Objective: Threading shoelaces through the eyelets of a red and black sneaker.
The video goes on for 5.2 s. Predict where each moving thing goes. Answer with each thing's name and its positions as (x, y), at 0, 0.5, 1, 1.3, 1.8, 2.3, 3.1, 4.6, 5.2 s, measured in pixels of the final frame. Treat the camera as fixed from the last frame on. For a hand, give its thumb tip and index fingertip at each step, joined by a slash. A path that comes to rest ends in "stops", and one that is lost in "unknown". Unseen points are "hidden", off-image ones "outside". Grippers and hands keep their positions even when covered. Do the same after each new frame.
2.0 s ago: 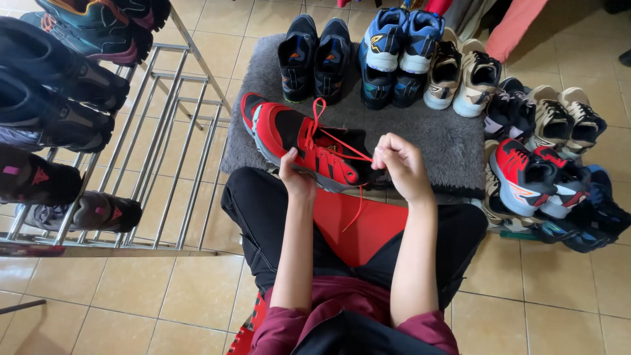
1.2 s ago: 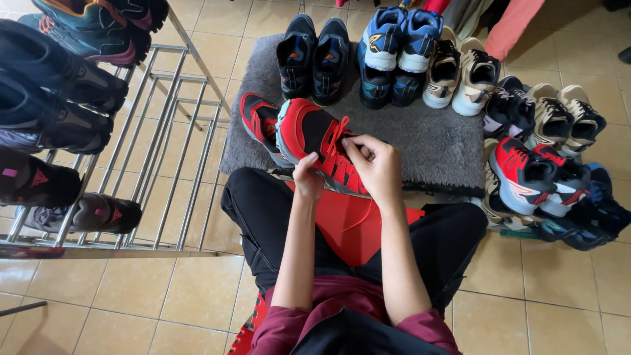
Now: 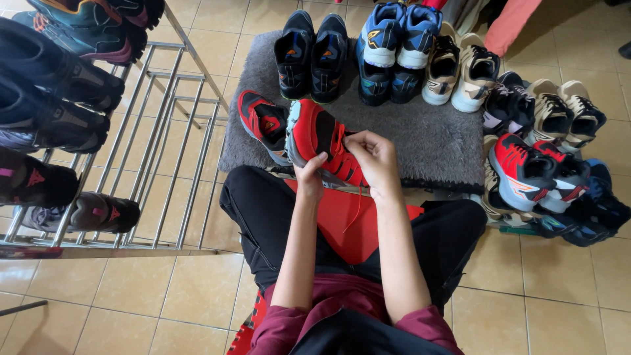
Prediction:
red and black sneaker: (326, 144) (315, 141) (257, 150) (261, 148) (340, 142) (350, 146) (342, 140) (330, 143) (302, 140)
red shoelace: (341, 146) (353, 138) (356, 130) (379, 135) (407, 131) (380, 137) (373, 135) (369, 139) (358, 157)
left hand: (329, 152)/(312, 129) (303, 137)/(298, 128) (233, 141)/(244, 130) (228, 142)/(241, 129) (335, 127)/(314, 115) (352, 130)/(325, 122) (354, 136)/(316, 129) (310, 134)/(310, 125) (284, 138)/(285, 127)
right hand: (342, 140)/(340, 141) (374, 135)/(370, 141) (483, 138)/(484, 133) (497, 142)/(502, 131) (422, 118)/(416, 115) (373, 141)/(381, 122) (365, 149)/(359, 144) (381, 140)/(398, 99) (424, 171)/(423, 160)

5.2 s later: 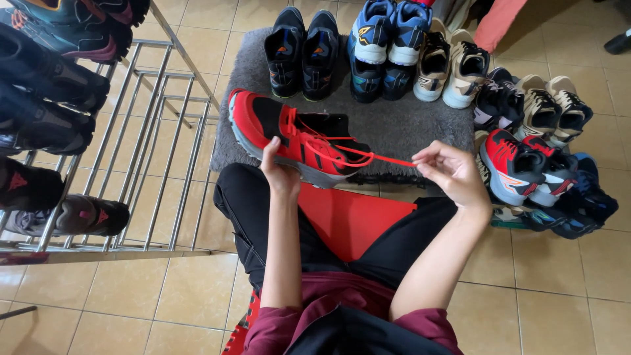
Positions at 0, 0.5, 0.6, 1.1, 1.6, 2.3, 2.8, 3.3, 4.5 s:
red and black sneaker: (294, 138) (331, 142) (330, 141) (324, 141) (310, 140) (297, 138) (301, 138) (315, 140) (314, 140)
red shoelace: (350, 154) (352, 158) (352, 156) (346, 148) (346, 140) (327, 144) (317, 155) (319, 160) (331, 149)
left hand: (276, 136)/(276, 125) (333, 154)/(318, 124) (333, 154)/(318, 121) (323, 147)/(307, 121) (310, 140)/(286, 121) (298, 133)/(263, 132) (280, 139)/(290, 127) (295, 144)/(299, 140) (300, 139)/(289, 123)
right hand: (416, 167)/(415, 156) (356, 137)/(346, 149) (353, 137)/(345, 146) (349, 132)/(343, 138) (380, 132)/(373, 140) (371, 181)/(362, 169) (361, 150)/(356, 143) (345, 162)/(338, 164) (372, 151)/(365, 147)

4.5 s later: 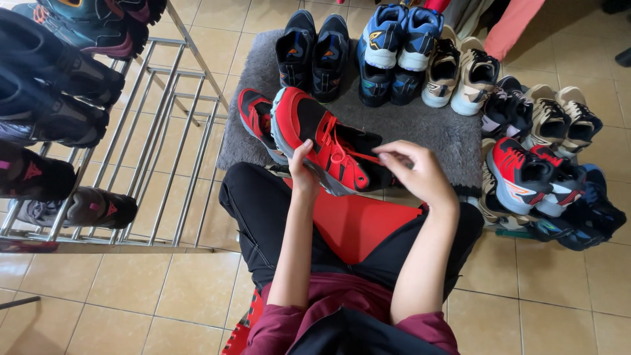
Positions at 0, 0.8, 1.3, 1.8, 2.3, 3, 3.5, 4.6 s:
red and black sneaker: (322, 141) (328, 142) (328, 141) (322, 140) (315, 140) (308, 140) (324, 144) (314, 156)
red shoelace: (340, 150) (346, 149) (345, 147) (338, 147) (330, 146) (330, 148) (335, 150) (359, 131)
left hand: (309, 139)/(299, 123) (331, 146)/(308, 118) (331, 144)/(300, 120) (311, 143)/(296, 124) (304, 141)/(292, 122) (296, 136)/(284, 122) (302, 134)/(302, 132) (292, 138)/(303, 135)
right hand: (381, 154)/(374, 149) (354, 144)/(348, 147) (347, 140)/(339, 147) (360, 158)/(357, 165) (346, 159)/(338, 158) (369, 175)/(363, 180) (360, 167)/(361, 167) (431, 130)/(430, 138)

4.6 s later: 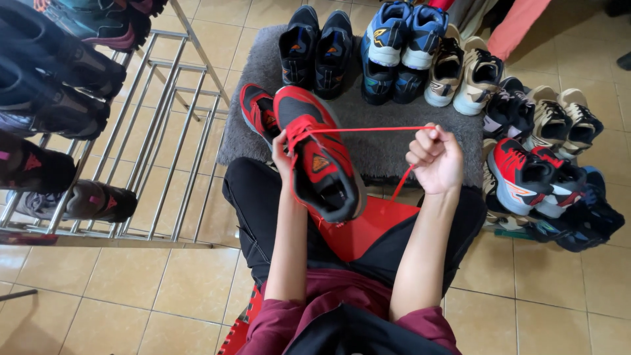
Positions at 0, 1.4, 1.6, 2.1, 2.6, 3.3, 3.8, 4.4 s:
red and black sneaker: (317, 153) (350, 157) (353, 158) (351, 157) (348, 151) (343, 138) (348, 136) (341, 142)
red shoelace: (365, 129) (362, 141) (364, 141) (361, 141) (356, 140) (355, 130) (363, 133) (361, 139)
left hand: (295, 134)/(307, 132) (322, 131)/(334, 135) (326, 131)/(338, 136) (324, 130)/(336, 132) (318, 121)/(337, 123) (324, 121)/(301, 108) (336, 121)/(329, 110) (335, 144)/(330, 127)
right hand: (437, 129)/(435, 137) (389, 132)/(390, 126) (374, 139)/(381, 132) (369, 136)/(376, 132) (364, 142)/(370, 137) (369, 135)/(370, 124) (376, 128)/(381, 127) (385, 120)/(383, 130)

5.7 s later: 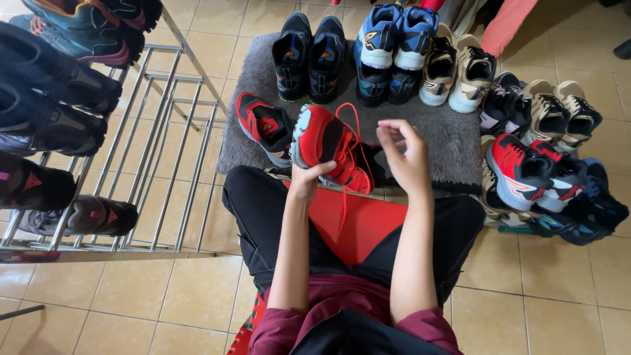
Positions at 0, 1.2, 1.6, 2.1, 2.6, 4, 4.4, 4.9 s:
red shoelace: (349, 148) (346, 151) (348, 154) (354, 145) (359, 142) (354, 152) (359, 156) (363, 155)
left hand: (339, 164)/(320, 131) (305, 149)/(307, 135) (305, 145)/(311, 137) (305, 148)/(316, 140) (330, 144)/(320, 127) (325, 149)/(313, 129) stops
right hand: (377, 130)/(378, 125) (385, 148)/(382, 149) (399, 161)/(394, 163) (403, 129)/(406, 115) (360, 141)/(356, 146) (358, 149)/(352, 159) (371, 157)/(372, 172) (377, 159)/(378, 174)

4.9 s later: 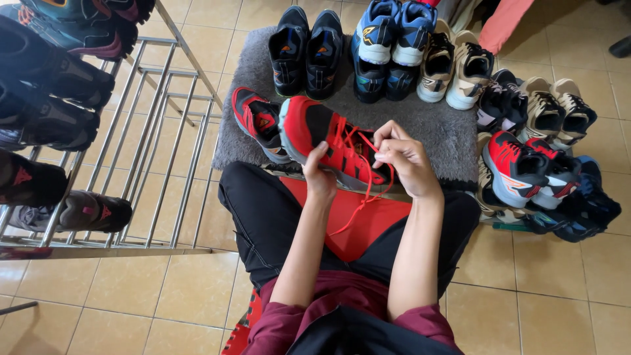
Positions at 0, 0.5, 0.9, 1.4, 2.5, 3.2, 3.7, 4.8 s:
red and black sneaker: (331, 143) (329, 141) (330, 142) (335, 147) (328, 143) (332, 139) (320, 138) (303, 135)
red shoelace: (361, 150) (357, 151) (357, 151) (359, 158) (352, 151) (355, 151) (348, 148) (345, 132)
left hand: (325, 143)/(313, 127) (326, 147)/(310, 128) (331, 151)/(311, 127) (338, 160)/(328, 125) (326, 146)/(316, 121) (337, 143)/(317, 119) (321, 141)/(302, 121) (306, 126)/(272, 116)
right hand: (375, 154)/(376, 169) (366, 136)/(359, 142) (374, 134)/(369, 141) (371, 151)/(370, 147) (363, 143)/(365, 136) (366, 131)/(373, 124) (356, 142)/(362, 142) (338, 152)/(346, 142)

